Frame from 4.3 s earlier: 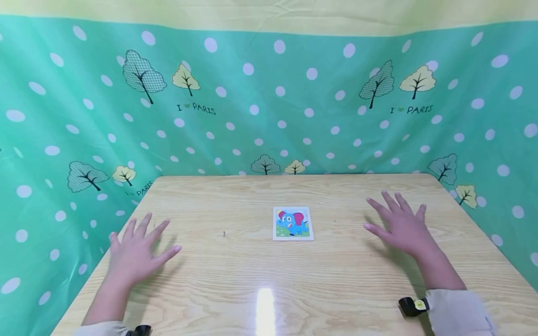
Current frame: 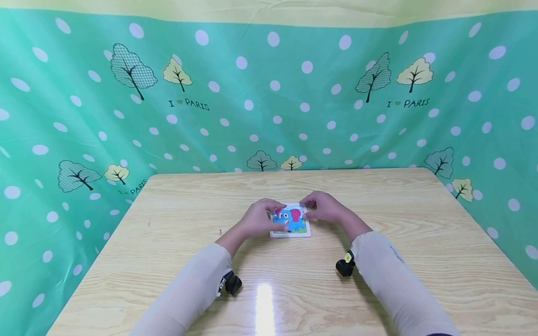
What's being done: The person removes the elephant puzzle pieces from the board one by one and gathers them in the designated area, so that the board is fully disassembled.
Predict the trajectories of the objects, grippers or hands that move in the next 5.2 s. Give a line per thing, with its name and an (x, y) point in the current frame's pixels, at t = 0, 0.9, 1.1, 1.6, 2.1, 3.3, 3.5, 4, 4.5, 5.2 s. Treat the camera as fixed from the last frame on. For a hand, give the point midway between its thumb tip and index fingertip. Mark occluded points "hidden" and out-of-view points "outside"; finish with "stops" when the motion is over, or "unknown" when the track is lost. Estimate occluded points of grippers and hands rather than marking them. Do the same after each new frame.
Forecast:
white and pink corner puzzle piece: (299, 209) (299, 209) (299, 209) (299, 208) (299, 208) (299, 207) (302, 205) (312, 200) (322, 197) (324, 194)
right hand: (299, 211) (299, 213) (299, 213) (300, 213) (300, 213) (299, 207) (301, 205) (311, 200) (323, 197) (325, 192)

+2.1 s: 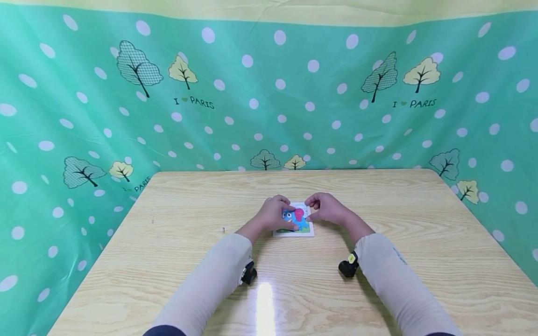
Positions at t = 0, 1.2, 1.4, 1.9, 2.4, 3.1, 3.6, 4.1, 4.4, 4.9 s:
white and pink corner puzzle piece: (303, 207) (303, 206) (305, 205) (316, 200) (326, 197) stops
right hand: (303, 213) (302, 207) (305, 204) (315, 200) (326, 197) (329, 192) (326, 193) stops

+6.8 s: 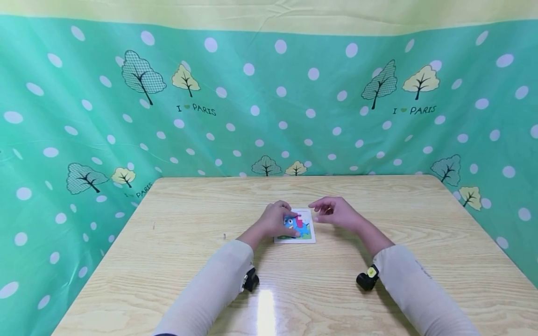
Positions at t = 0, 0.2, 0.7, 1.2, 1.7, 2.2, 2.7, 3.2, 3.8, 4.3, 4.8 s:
pink, blue and white edge puzzle piece: (304, 224) (304, 224) (304, 224) (304, 224) (304, 224) (304, 222) (304, 222) (305, 221) (307, 221) (315, 220) (323, 216)
right hand: (310, 214) (307, 216) (302, 220) (303, 226) (304, 228) (304, 228) (305, 221) (305, 222) (309, 219) (317, 219) (324, 215)

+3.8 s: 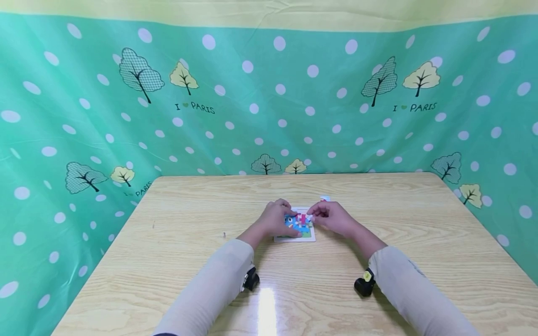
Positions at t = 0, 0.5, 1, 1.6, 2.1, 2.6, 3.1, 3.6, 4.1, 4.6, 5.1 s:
pink, blue and white edge puzzle piece: (307, 219) (315, 218) (323, 214) (334, 207) (339, 203) (343, 199) (344, 198) (343, 198) stops
right hand: (308, 218) (316, 218) (324, 213) (335, 205) (341, 202) (344, 200) (346, 199) (345, 199) stops

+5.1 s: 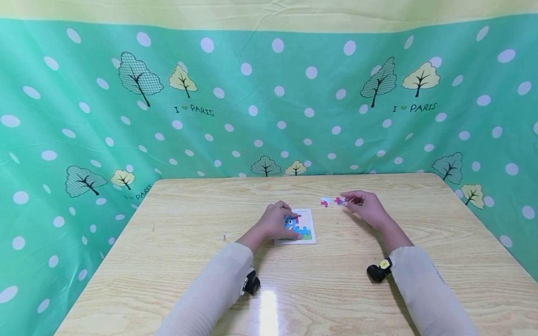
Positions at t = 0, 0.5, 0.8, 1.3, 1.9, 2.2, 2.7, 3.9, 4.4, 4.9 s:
blue and green corner puzzle piece: (307, 234) (307, 234) (307, 234) (307, 234) (307, 234) (307, 234) (307, 234) (307, 233) (311, 232) (319, 229)
right hand: (342, 200) (335, 205) (331, 207) (322, 214) (312, 224) (308, 228) (305, 233) (307, 227) (312, 226) (320, 226)

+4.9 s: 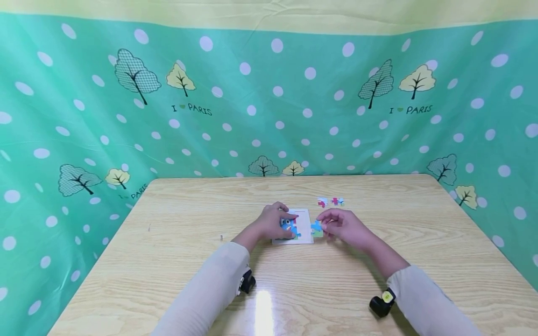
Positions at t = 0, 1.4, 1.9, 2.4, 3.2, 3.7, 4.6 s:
blue and green corner puzzle piece: (317, 229) (345, 210) (350, 202) (354, 199) stops
right hand: (318, 226) (348, 208) (353, 201) (356, 201) (355, 202) (357, 201) (351, 197)

